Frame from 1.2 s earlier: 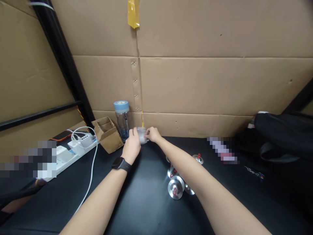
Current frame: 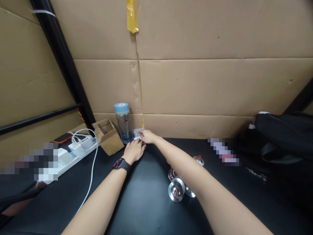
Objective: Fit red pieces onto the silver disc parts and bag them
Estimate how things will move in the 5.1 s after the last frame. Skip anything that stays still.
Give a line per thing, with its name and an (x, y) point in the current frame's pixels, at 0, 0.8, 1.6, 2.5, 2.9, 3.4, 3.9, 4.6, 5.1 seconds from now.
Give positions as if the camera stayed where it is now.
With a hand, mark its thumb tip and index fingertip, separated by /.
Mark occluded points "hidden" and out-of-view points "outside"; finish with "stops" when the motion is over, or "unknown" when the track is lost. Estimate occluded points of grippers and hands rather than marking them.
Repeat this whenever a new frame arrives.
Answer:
silver disc: (198, 161) (198, 161) (201, 159) (190, 155) (185, 159) (190, 154) (199, 152) (201, 152) (202, 153)
silver disc: (199, 173) (199, 173) (199, 173) (199, 173) (199, 173) (199, 173) (199, 173) (198, 167) (183, 163)
small red piece: hidden hidden (204, 160) (190, 154) (183, 159) (176, 151) hidden hidden (156, 153)
small red piece: hidden hidden hidden hidden hidden hidden (196, 171) (197, 166) (185, 160)
left hand: (145, 145)/(144, 143) (144, 143)/(142, 142) (163, 160)/(168, 157) (179, 161)/(183, 157) (182, 162)/(183, 161) (171, 151)/(172, 152) (165, 159)/(169, 158) (175, 162)/(178, 163) (182, 164)/(183, 165)
right hand: (141, 137)/(136, 134) (178, 145)/(174, 145) (201, 163)/(194, 156) (192, 153)/(190, 150) (185, 166)/(185, 155) (188, 159)/(186, 145) (197, 155)/(194, 149) (198, 162)/(196, 159) (188, 165)/(187, 156)

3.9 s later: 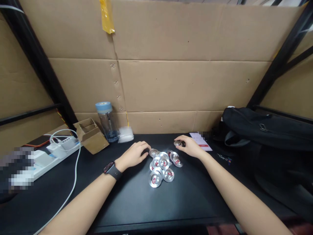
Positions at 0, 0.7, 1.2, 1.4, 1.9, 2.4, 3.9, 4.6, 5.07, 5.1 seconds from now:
silver disc: (177, 161) (175, 156) (162, 154) (162, 155) (177, 139) (178, 144) (178, 143) hidden hidden hidden
silver disc: hidden hidden hidden hidden (175, 157) (175, 157) (162, 154) (178, 144) hidden hidden
small red piece: (176, 161) (175, 156) (165, 151) (165, 156) (143, 142) (140, 147) (140, 149) hidden hidden hidden
small red piece: hidden hidden hidden hidden hidden (175, 157) (165, 155) (139, 147) stops
left hand: (147, 153)/(151, 151) (155, 154)/(158, 155) (161, 155)/(163, 156) (159, 156)/(162, 156) (142, 145)/(142, 146) (138, 147)/(138, 147) (161, 155)/(162, 157) (136, 146)/(136, 148) (138, 145)/(138, 147) (138, 145)/(138, 147)
right hand: (178, 147)/(175, 142) (174, 151)/(174, 149) (165, 155)/(165, 147) (163, 163)/(161, 147) (177, 145)/(175, 138) (179, 146)/(177, 142) (164, 162)/(165, 152) (179, 146)/(177, 143) (179, 152)/(172, 146) (179, 152)/(172, 146)

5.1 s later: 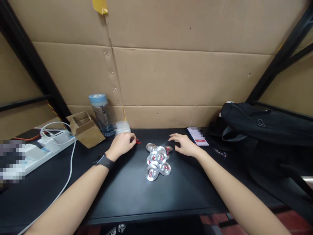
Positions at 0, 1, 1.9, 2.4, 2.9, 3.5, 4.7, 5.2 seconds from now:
silver disc: (168, 149) (168, 144) (159, 147) (171, 138) (174, 138) (174, 137) hidden hidden
silver disc: hidden hidden hidden hidden (160, 154) (158, 150) (176, 137) (173, 138)
small red piece: (168, 150) (169, 146) (160, 145) (147, 139) (138, 140) hidden hidden hidden
small red piece: hidden hidden hidden hidden hidden (161, 150) (138, 140) hidden
left hand: (135, 139)/(135, 141) (139, 141)/(140, 142) (158, 147)/(158, 148) (145, 140)/(143, 142) (137, 141)/(138, 142) (148, 146)/(150, 147) (136, 140)/(136, 141) (147, 147)/(150, 148)
right hand: (176, 146)/(169, 140) (171, 144)/(170, 142) (160, 157)/(158, 140) (168, 143)/(167, 133) (174, 141)/(172, 138) (162, 150)/(160, 151) (176, 139)/(177, 136) (174, 140)/(170, 137)

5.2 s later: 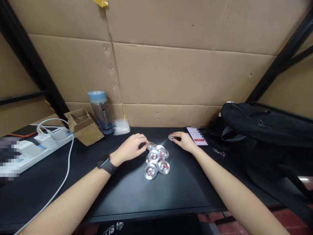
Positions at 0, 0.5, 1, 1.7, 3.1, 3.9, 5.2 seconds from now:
silver disc: (154, 156) (154, 156) (156, 149) (175, 136) (176, 141) hidden hidden
silver disc: hidden hidden hidden (160, 152) (159, 152) (159, 148) (173, 137)
small red piece: (154, 156) (155, 152) (156, 148) (138, 139) hidden hidden hidden
small red piece: hidden hidden hidden hidden hidden (161, 143) (139, 140)
left hand: (147, 146)/(149, 147) (155, 157)/(155, 157) (154, 144)/(155, 146) (136, 138)/(136, 140) (140, 143)/(144, 140) (160, 152)/(161, 152) (137, 140)/(137, 141)
right hand: (173, 139)/(169, 137) (174, 141)/(168, 137) (157, 157)/(155, 143) (175, 138)/(174, 133) (160, 156)/(155, 156) (161, 147)/(163, 141) (172, 143)/(171, 136)

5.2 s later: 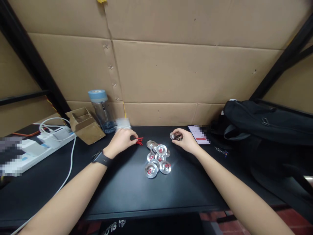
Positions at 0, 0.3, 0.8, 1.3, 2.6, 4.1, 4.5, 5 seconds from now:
silver disc: (161, 150) (161, 150) (161, 150) (160, 149) (171, 136) hidden (177, 138) (177, 138)
silver disc: hidden hidden hidden hidden (165, 152) (165, 144) (158, 147) (165, 150)
small red piece: hidden hidden (161, 150) (160, 149) (141, 138) hidden hidden hidden
small red piece: hidden hidden hidden hidden hidden (168, 144) (161, 147) (166, 151)
left hand: (138, 139)/(138, 139) (137, 141)/(138, 141) (141, 141)/(143, 143) (148, 146)/(151, 147) (140, 136)/(140, 137) (153, 145)/(154, 145) (158, 147)/(158, 150) (157, 149)/(157, 149)
right hand: (173, 142)/(172, 135) (175, 142)/(174, 138) (177, 142)/(178, 141) (166, 152)/(162, 152) (174, 136)/(174, 134) (169, 144)/(168, 146) (160, 150)/(161, 147) (162, 157)/(157, 144)

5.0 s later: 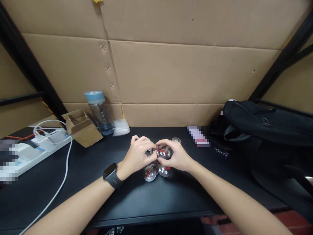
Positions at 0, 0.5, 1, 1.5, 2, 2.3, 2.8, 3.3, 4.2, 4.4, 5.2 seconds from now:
silver disc: (164, 152) (178, 139) (176, 143) hidden hidden hidden hidden hidden hidden hidden hidden
silver disc: hidden (165, 154) (165, 154) (166, 152) (158, 150) (158, 150) (159, 150) (176, 140) stops
small red piece: (165, 153) (137, 142) hidden hidden hidden hidden hidden hidden hidden hidden hidden
small red piece: hidden hidden (165, 154) (163, 151) (160, 148) (158, 150) (156, 152) (136, 144) hidden hidden hidden
small red piece: hidden hidden hidden hidden hidden hidden hidden (154, 153) hidden hidden (154, 145)
left hand: (156, 151)/(156, 152) (134, 142)/(133, 144) (135, 143)/(141, 139) (137, 148)/(141, 147) (155, 151)/(157, 149) (157, 151)/(157, 152) (153, 151)/(153, 151) (133, 144)/(134, 145) (153, 153)/(156, 154) (153, 152)/(154, 154) (153, 141)/(152, 143)
right hand: (160, 159)/(155, 146) (178, 142)/(176, 136) (172, 149)/(168, 142) (169, 151)/(168, 154) (161, 149)/(161, 148) (160, 153)/(160, 150) (159, 159)/(157, 145) (177, 144)/(175, 139) (172, 147)/(169, 139) (172, 148)/(168, 140) (156, 156)/(155, 142)

